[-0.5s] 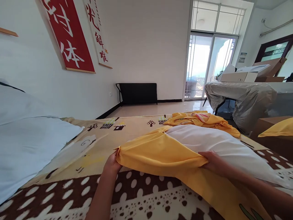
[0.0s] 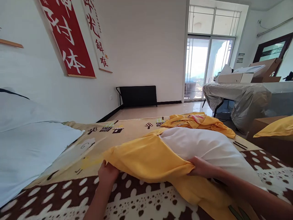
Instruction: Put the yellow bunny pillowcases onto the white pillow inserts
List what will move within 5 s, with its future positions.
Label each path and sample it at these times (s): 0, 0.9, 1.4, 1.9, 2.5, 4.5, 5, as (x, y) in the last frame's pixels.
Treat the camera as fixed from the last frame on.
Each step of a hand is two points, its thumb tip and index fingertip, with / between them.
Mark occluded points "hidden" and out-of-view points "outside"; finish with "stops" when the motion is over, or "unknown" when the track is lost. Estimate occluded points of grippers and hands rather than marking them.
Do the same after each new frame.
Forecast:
yellow bunny pillowcase: (158, 162) (164, 173) (172, 163) (172, 157) (178, 132) (191, 112) (181, 166)
white pillow insert: (206, 150) (211, 153) (215, 150) (217, 149) hidden hidden (208, 134)
left hand: (112, 162)/(117, 153) (167, 179)/(163, 172) (162, 178)/(165, 175) unknown
right hand: (189, 175)/(191, 175) (173, 171)/(171, 173) (183, 143)/(180, 145) (189, 155)/(186, 151) (179, 130)/(178, 126) (224, 121)/(221, 116) (230, 147)/(225, 135)

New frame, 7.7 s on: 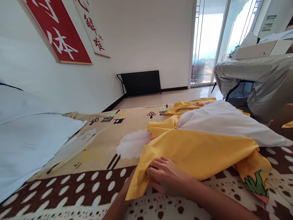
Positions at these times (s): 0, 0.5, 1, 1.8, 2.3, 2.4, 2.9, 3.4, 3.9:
right hand: (149, 184)/(152, 179) (153, 171)/(152, 171) (151, 179)/(153, 178) (153, 177)/(155, 178) (160, 175)/(152, 177) (160, 172)/(151, 174) (163, 163)/(159, 163) outside/(136, 214) (174, 168)/(170, 163)

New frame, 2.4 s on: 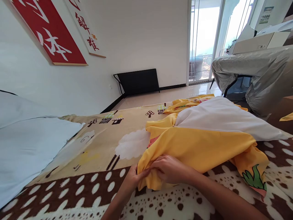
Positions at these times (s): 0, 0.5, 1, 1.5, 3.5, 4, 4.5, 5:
yellow bunny pillowcase: (197, 149) (196, 146) (193, 150) (191, 149) (187, 155) (183, 159) (173, 155) (170, 157)
white pillow insert: (220, 117) (219, 118) (220, 117) (215, 120) (214, 122) (216, 121) (215, 125) (218, 129)
left hand: (152, 169)/(151, 168) (142, 161)/(142, 157) (141, 159)/(140, 156) (146, 169)/(147, 156) (142, 165)/(140, 167) (151, 176)/(153, 166) (139, 160)/(139, 156) (142, 167)/(145, 163)
right hand: (158, 171)/(150, 174) (160, 162)/(156, 163) outside/(135, 214) (172, 167)/(168, 161) (150, 186)/(150, 185) (180, 143)/(177, 138) (210, 166)/(207, 160) (211, 169)/(202, 165)

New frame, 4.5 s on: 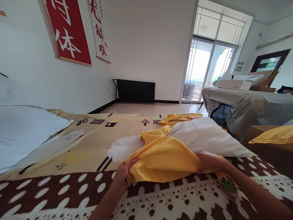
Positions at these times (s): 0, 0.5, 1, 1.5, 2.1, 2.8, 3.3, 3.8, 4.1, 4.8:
yellow bunny pillowcase: (169, 159) (166, 160) (166, 160) (165, 159) (166, 164) (166, 157) (189, 155) (189, 155) (186, 156) (175, 152)
white pillow insert: (204, 136) (206, 139) (206, 138) (207, 138) (208, 141) (220, 137) stops
left hand: (139, 159)/(138, 157) (143, 164)/(144, 164) (143, 160)/(142, 157) (143, 161)/(142, 157) (126, 157)/(125, 156) (200, 160)/(200, 162) (192, 134)/(190, 134) (194, 137)/(188, 134) (186, 133)/(183, 135) (192, 180)/(196, 171)
right hand: (198, 171)/(196, 166) (198, 175)/(191, 171) (203, 157)/(201, 158) (201, 157)/(206, 163) (203, 165)/(207, 171) (222, 175)/(223, 175) (219, 152)/(219, 153) (216, 144)/(211, 146) (213, 149)/(210, 153) (213, 145)/(210, 148)

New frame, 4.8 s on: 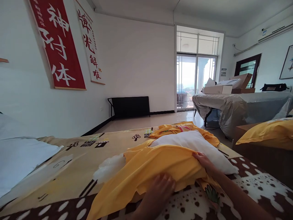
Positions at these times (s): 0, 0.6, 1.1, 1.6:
yellow bunny pillowcase: (156, 166) (156, 168) (163, 170) (161, 173)
left hand: (170, 193)/(175, 183) (168, 185)/(167, 185) (153, 188)/(152, 190) (130, 186)/(134, 189)
right hand: (192, 153)/(191, 156) (195, 163)/(191, 158) (181, 177)/(179, 181) (177, 175)/(175, 178)

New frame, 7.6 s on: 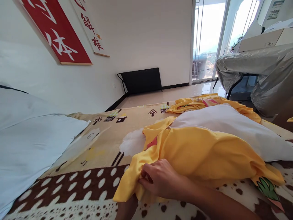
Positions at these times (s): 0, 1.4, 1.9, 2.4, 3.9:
right hand: (141, 181)/(145, 180) (145, 178)/(147, 176) (141, 180)/(146, 180) (144, 174)/(147, 175) (143, 174)/(144, 173)

